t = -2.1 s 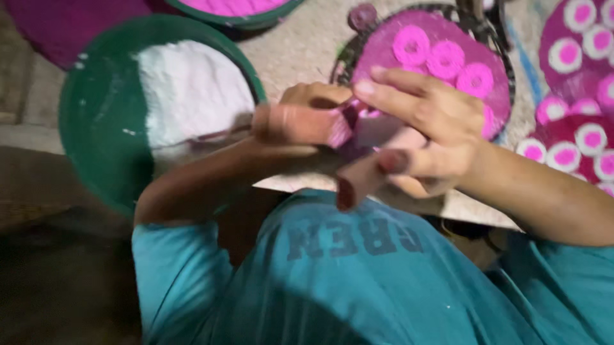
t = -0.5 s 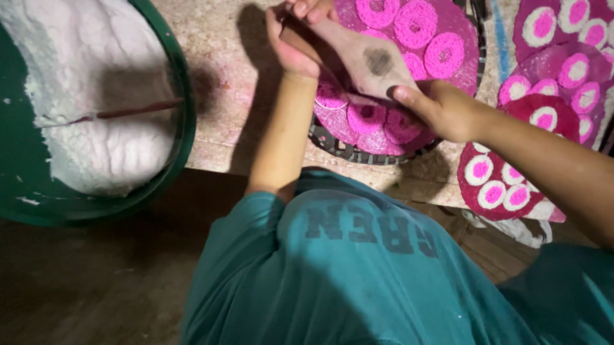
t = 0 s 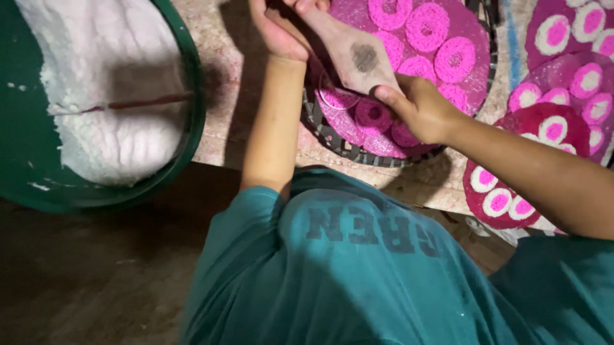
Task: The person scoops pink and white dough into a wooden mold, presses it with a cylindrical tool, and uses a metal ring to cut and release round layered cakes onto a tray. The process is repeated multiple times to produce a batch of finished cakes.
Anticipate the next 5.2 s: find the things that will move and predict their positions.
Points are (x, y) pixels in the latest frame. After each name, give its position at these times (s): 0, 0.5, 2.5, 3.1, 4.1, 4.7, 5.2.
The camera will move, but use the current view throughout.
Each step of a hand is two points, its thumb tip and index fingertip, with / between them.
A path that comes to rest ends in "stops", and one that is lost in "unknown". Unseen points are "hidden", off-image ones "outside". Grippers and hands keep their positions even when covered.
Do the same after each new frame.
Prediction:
pale wooden dough press with brass cylinder: (350, 56) (400, 40) hidden (544, 65) (366, 56) (350, 50) (341, 37)
thin ring cutter: (339, 89) (339, 89) (299, 72) (343, 14) hidden (331, 72) (331, 72)
right hand: (377, 88)/(379, 86) (432, 77)/(433, 80) unknown

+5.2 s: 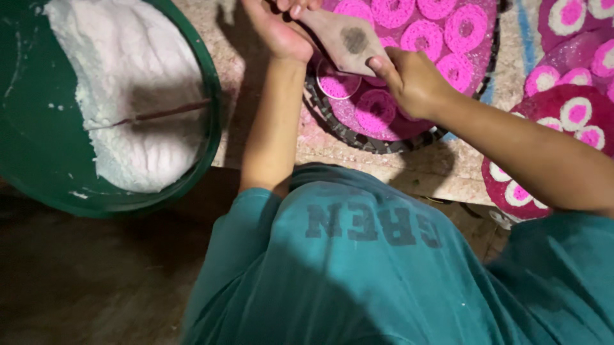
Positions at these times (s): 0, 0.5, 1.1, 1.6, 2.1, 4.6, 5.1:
pale wooden dough press with brass cylinder: (345, 42) (362, 34) (397, 12) (452, 14) outside hidden hidden
dark-edged wooden dough press with brass cylinder: outside outside outside outside outside (360, 56) (369, 25)
thin ring cutter: (338, 78) (338, 78) (334, 75) (337, 71) (284, 124) hidden hidden
right hand: (372, 61)/(382, 72) (390, 52)/(409, 63) (418, 37)/(416, 62) (476, 43)/(440, 68) outside (402, 64)/(390, 79) (406, 42)/(409, 65)

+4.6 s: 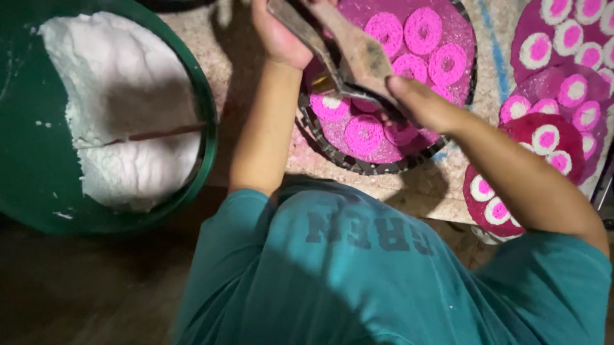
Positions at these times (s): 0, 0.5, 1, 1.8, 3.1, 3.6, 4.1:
dark-edged wooden dough press with brass cylinder: (355, 65) (361, 41) (376, 52) (382, 78) (414, 90) (407, 81) (411, 89)
right hand: (394, 73)/(381, 88) (396, 54)/(398, 77) (418, 72)/(411, 103) (420, 96)/(415, 115) (450, 107)/(446, 125) (442, 103)/(442, 118) (445, 113)/(435, 127)

